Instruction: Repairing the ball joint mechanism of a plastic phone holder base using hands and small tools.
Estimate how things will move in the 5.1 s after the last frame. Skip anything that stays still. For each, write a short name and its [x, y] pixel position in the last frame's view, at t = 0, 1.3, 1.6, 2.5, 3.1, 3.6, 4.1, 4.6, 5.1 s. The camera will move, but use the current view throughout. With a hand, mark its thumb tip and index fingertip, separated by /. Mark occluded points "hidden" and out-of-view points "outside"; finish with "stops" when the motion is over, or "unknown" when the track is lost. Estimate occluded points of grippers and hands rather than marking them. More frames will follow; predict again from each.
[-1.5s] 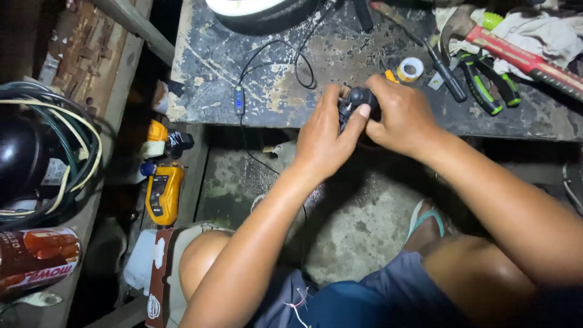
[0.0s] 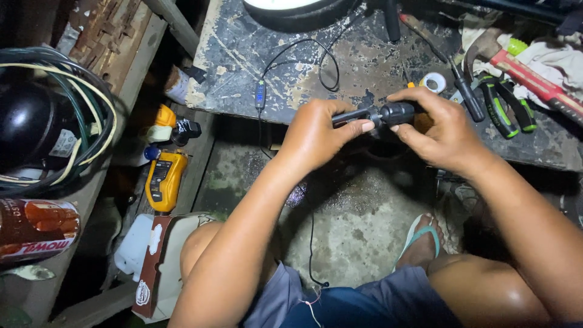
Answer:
black plastic phone holder with ball joint: [375, 117] [374, 125] [375, 123] [368, 129] [375, 123] [368, 108] [372, 102] [365, 105] [371, 104]
green and black pliers: [503, 100] [503, 100] [503, 100] [503, 100] [503, 100] [503, 100] [503, 100] [503, 100] [492, 94]
left hand: [370, 126]/[361, 124] [370, 151]/[368, 117] [372, 144]/[370, 113] [361, 134]/[362, 119] [372, 144]/[360, 113] [360, 127]/[352, 105] [371, 123]/[355, 99] [375, 120]/[362, 89] [369, 110]/[377, 98]
right hand: [399, 128]/[393, 100] [395, 124]/[389, 106] [384, 129]/[383, 103] [379, 134]/[376, 110] [385, 125]/[387, 102] [372, 111]/[378, 92] [376, 103]/[381, 82] [375, 114]/[381, 80] [485, 110]/[508, 98]

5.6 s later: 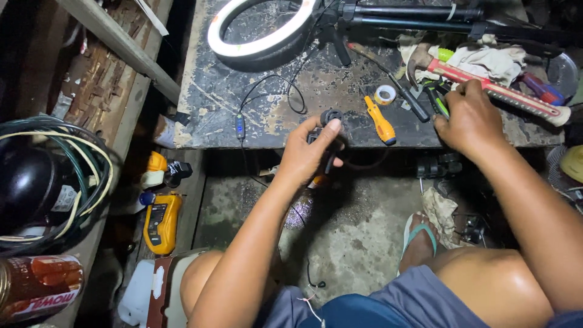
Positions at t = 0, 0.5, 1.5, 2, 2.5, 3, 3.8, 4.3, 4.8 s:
black plastic phone holder with ball joint: [329, 135] [333, 134] [335, 134] [339, 145] [342, 139] [344, 132] [336, 117] [324, 117] [335, 111]
green and black pliers: [437, 98] [443, 94] [502, 57] [364, 96] [374, 89] [367, 86] [366, 126] [362, 127] [385, 117]
left hand: [338, 123]/[338, 130] [332, 119]/[345, 125] [327, 112]/[347, 104] [334, 121]/[346, 108] [313, 104]/[333, 106] [354, 144]/[340, 104] [345, 121]/[335, 95] [332, 121]/[324, 117] [331, 124]/[326, 111]
right hand: [436, 121]/[450, 102] [449, 102]/[463, 95] [498, 86]/[528, 71] [355, 132]/[361, 106] [364, 126]/[369, 98] [356, 113]/[374, 98] [382, 157]/[387, 147] [387, 158]/[386, 145] [395, 148]/[394, 133]

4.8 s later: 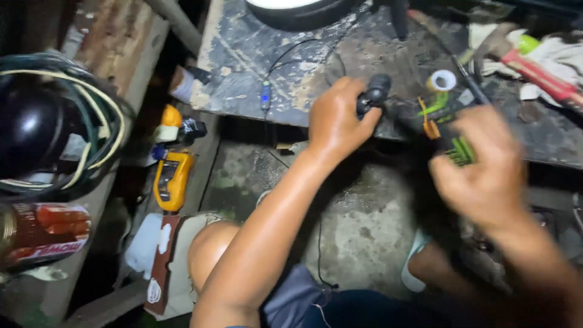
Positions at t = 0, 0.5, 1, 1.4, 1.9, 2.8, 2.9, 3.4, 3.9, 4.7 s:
black plastic phone holder with ball joint: [373, 95] [356, 100] [371, 114] [371, 128] [374, 137] [367, 128] [367, 127] [373, 129] [364, 125] [368, 129]
green and black pliers: [440, 117] [449, 101] [481, 73] [481, 72] [490, 80] stops
left hand: [365, 110]/[361, 94] [365, 110]/[359, 104] [373, 137]/[361, 110] [377, 149]/[358, 127] [377, 157]/[370, 131] [348, 134]/[349, 111] [347, 134]/[350, 112] [366, 145]/[358, 120] [345, 116]/[345, 109] [356, 135]/[354, 116]
right hand: [438, 152]/[441, 134] [440, 134]/[444, 130] [472, 97]/[494, 84] [468, 101]/[497, 87] [380, 143]/[377, 118] [373, 123]/[371, 116] [372, 127]/[371, 115] [382, 129]/[378, 112] [362, 131]/[362, 107] [370, 138]/[370, 114]

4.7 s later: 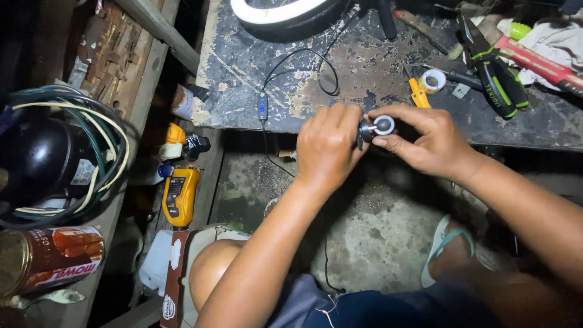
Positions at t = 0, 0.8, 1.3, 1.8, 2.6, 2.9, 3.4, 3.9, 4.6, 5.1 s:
black plastic phone holder with ball joint: [372, 129] [387, 127] [360, 105] [359, 108] [362, 105] [361, 105] [361, 104] [364, 106] stops
left hand: [360, 136]/[356, 118] [394, 130]/[385, 116] [349, 89]/[356, 86] [371, 107]/[362, 83] [371, 121]/[357, 97] [369, 118]/[362, 97] [366, 104]/[364, 88] [370, 105]/[367, 87] [371, 131]/[356, 90] [365, 128]/[359, 86]
right hand: [374, 138]/[373, 114] [387, 148]/[395, 150] [370, 117]/[374, 92] [371, 107]/[370, 77] [374, 105]/[374, 81] [374, 108]/[376, 83] [374, 114]/[379, 91] [383, 112]/[371, 104] [382, 113]/[382, 80] [377, 119]/[375, 91]

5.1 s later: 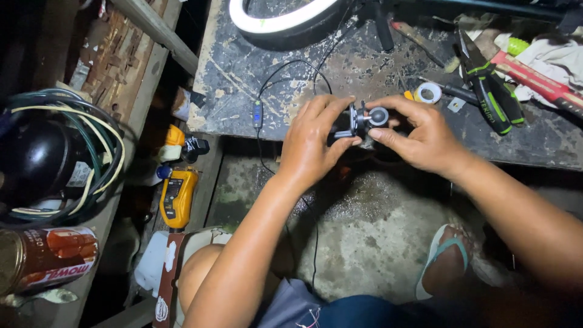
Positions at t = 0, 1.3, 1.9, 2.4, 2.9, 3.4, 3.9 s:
left hand: [356, 142]/[351, 101] [360, 143]/[354, 102] [360, 147]/[353, 105] [365, 148]/[355, 110] [369, 144]/[356, 111] [366, 150]/[358, 112] [361, 147]/[358, 112]

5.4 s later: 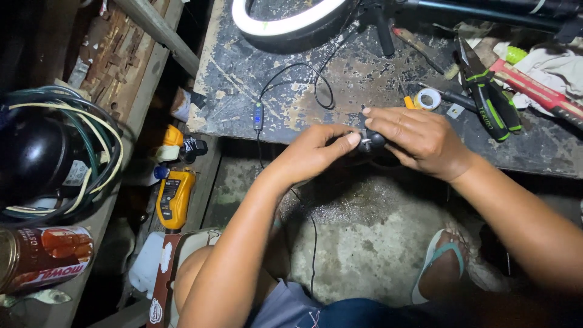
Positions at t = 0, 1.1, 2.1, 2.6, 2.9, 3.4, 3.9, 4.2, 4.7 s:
black plastic phone holder with ball joint: [362, 141] [351, 136] [356, 130] [351, 125] [354, 126] [365, 138] [361, 133] [362, 127] [364, 126]
left hand: [357, 138]/[361, 135] [359, 148]/[351, 114] [361, 154]/[353, 111] [350, 146]/[343, 105] [348, 142]/[341, 110] [355, 141]/[354, 127] [357, 131]/[351, 126] [358, 125]/[354, 125] [358, 134]/[356, 113]
right hand: [375, 138]/[367, 127] [374, 138]/[363, 125] [375, 138]/[372, 117] [374, 133]/[371, 109] [377, 133]/[373, 112] [370, 155]/[375, 139] [364, 145]/[371, 140] [365, 138]/[379, 126] [372, 132]/[381, 127]

